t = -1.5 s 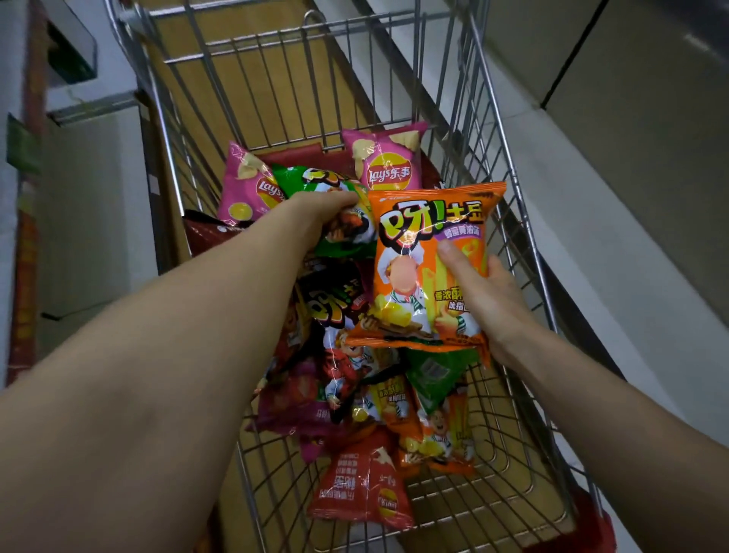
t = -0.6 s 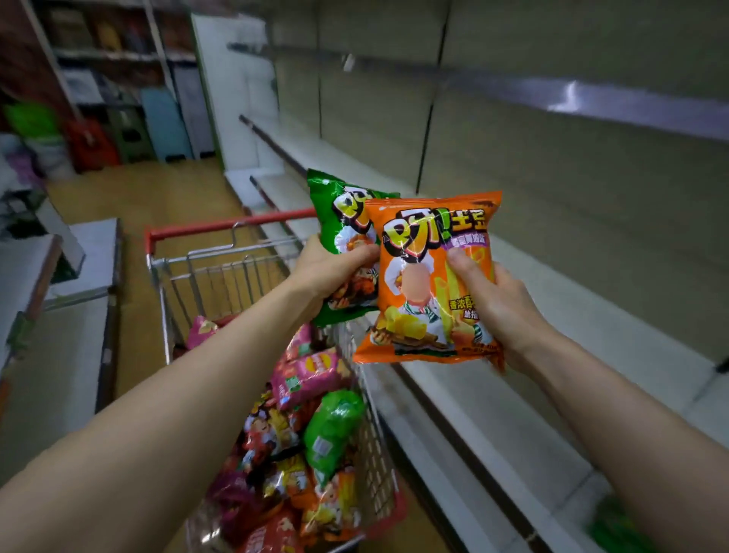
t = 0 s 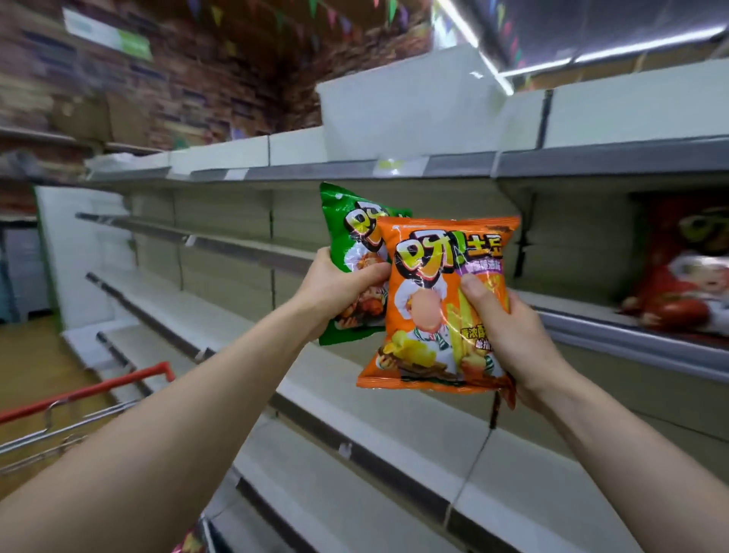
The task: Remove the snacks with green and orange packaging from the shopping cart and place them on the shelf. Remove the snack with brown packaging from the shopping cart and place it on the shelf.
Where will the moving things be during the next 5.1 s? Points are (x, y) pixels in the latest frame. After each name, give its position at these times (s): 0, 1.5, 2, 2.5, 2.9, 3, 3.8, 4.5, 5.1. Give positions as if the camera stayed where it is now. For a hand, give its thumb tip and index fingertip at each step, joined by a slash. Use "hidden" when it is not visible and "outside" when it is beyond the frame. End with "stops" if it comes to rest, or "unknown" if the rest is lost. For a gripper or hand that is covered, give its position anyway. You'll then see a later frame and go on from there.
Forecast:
orange potato snack bag: (442, 306) (570, 248) (571, 245) (566, 242) (565, 233) (565, 233) hidden hidden hidden
green potato snack bag: (358, 263) (469, 251) (491, 255) (493, 255) (491, 258) (491, 258) (559, 254) (573, 254) (573, 250)
left hand: (393, 266)/(364, 260) (475, 240)/(468, 252) (502, 243)/(494, 253) (497, 244)/(496, 250) (497, 243)/(498, 259) (495, 246)/(496, 260) (576, 224)/(561, 241) (583, 226)/(557, 226) (557, 210)/(551, 229)
right hand: (458, 275)/(453, 286) (581, 221)/(602, 231) (568, 229)/(581, 224) (551, 237)/(584, 208) (519, 231)/(523, 250) (513, 238)/(515, 263) (590, 224)/(586, 240) (623, 215)/(613, 238) (606, 214)/(623, 227)

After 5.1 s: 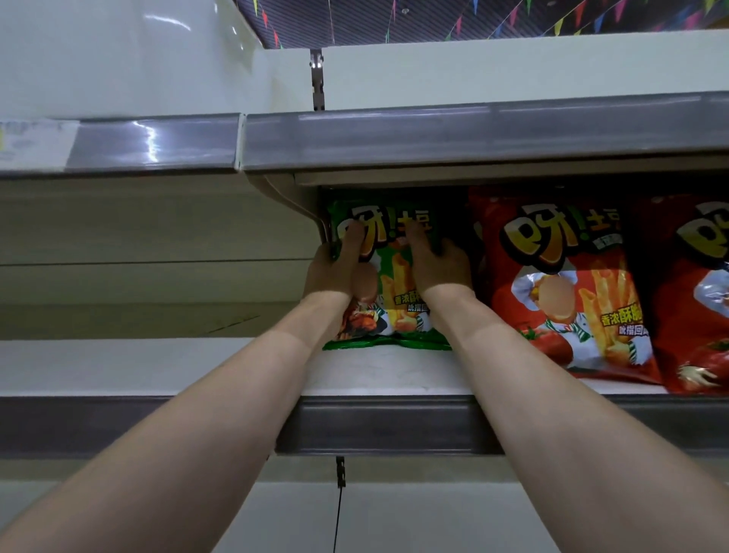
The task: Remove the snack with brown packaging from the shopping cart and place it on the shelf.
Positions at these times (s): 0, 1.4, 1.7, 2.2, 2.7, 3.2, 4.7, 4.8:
green potato snack bag: (385, 274) (398, 295) stops
left hand: (356, 221)/(353, 244) (274, 251)/(257, 255) (87, 328)/(67, 326) unknown
right hand: (412, 221)/(426, 233) (316, 291)/(325, 269) (140, 403)/(168, 365) unknown

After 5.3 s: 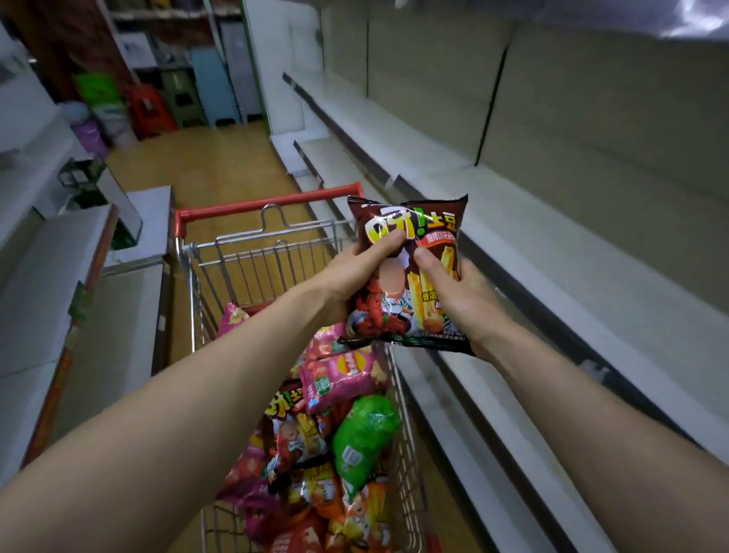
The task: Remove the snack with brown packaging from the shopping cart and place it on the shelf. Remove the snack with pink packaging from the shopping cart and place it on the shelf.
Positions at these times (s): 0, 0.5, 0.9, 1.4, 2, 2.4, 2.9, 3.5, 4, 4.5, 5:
brown potato snack bag: (407, 275) outside hidden hidden hidden hidden hidden hidden hidden hidden hidden
left hand: (410, 237)/(401, 251) outside unknown
right hand: (413, 249)/(424, 258) outside unknown

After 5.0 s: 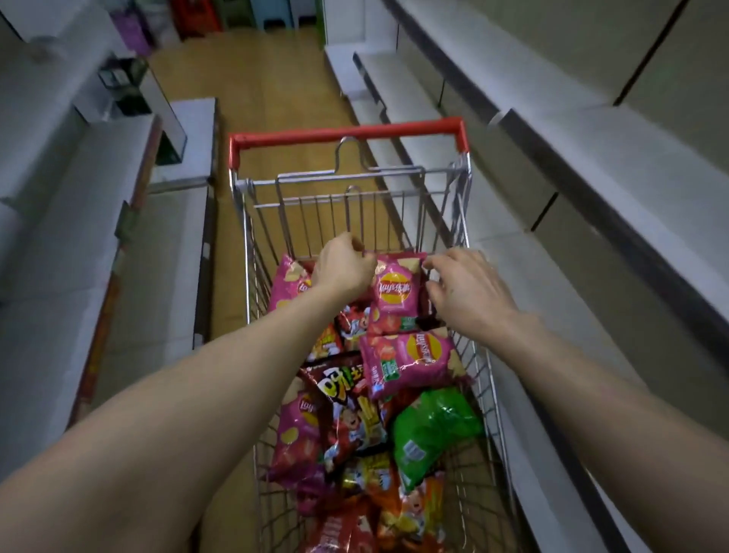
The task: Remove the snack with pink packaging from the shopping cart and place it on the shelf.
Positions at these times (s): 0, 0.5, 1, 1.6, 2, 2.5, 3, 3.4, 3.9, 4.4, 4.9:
pink Lay's chip bag: (395, 293) (395, 293) (391, 285) (424, 287) (432, 291) (525, 258) hidden hidden hidden hidden hidden
pink Lay's chip bag: (410, 361) (410, 361) (410, 361) (398, 356) (389, 367) (431, 270) hidden hidden hidden hidden hidden
left hand: (370, 250)/(361, 245) (382, 295)/(360, 293) (389, 280)/(379, 291) (411, 318)/(395, 327) (408, 357)/(395, 358) (453, 286)/(442, 272) unknown
right hand: (426, 273)/(425, 258) (406, 304)/(413, 292) (387, 278)/(395, 290) (406, 283)/(417, 278) (421, 285)/(428, 280) (537, 224)/(525, 231) unknown

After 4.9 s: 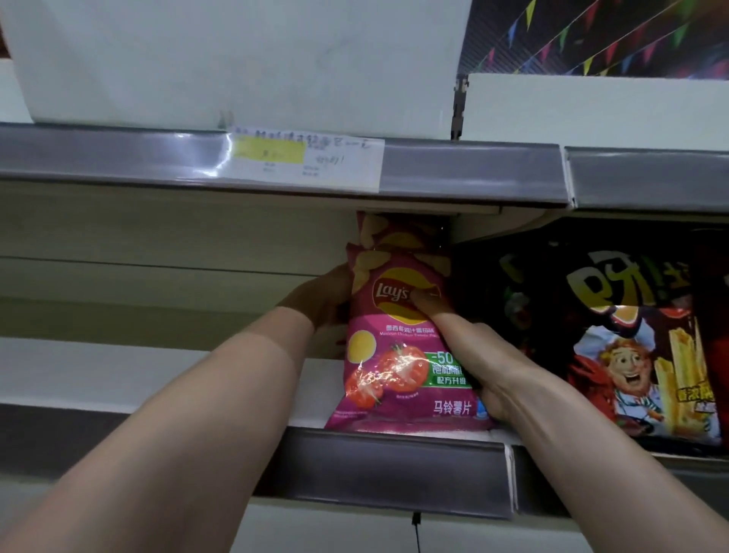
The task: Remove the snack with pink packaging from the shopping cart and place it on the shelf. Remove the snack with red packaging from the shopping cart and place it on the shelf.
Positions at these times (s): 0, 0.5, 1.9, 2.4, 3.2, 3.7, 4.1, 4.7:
pink Lay's chip bag: (404, 342) (405, 343) (397, 288) (397, 287) (387, 283) stops
left hand: (381, 267)/(391, 285) (382, 254)/(391, 278) (381, 250)/(352, 252) (391, 270)/(377, 237) (263, 290)/(241, 248) outside unknown
right hand: (401, 307)/(406, 349) (406, 308)/(411, 350) (408, 266)/(439, 266) (406, 274)/(420, 230) (324, 331)/(304, 289) outside unknown

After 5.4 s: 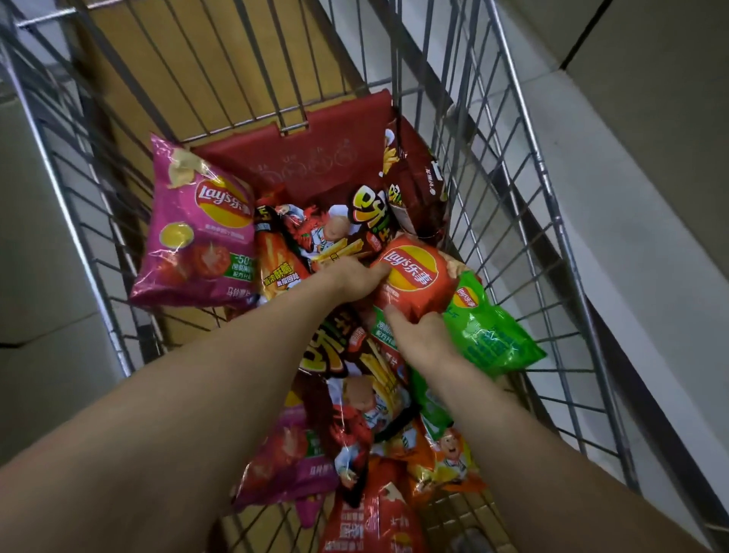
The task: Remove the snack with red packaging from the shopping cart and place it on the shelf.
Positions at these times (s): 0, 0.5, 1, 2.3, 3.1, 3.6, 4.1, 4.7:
red Lay's chip bag: (408, 290) (394, 297) (393, 274) hidden hidden hidden hidden hidden
left hand: (392, 256)/(367, 270) (407, 252)/(372, 275) (374, 252)/(369, 288) unknown
right hand: (383, 300)/(406, 317) (396, 261)/(394, 300) (385, 293)/(409, 262) unknown

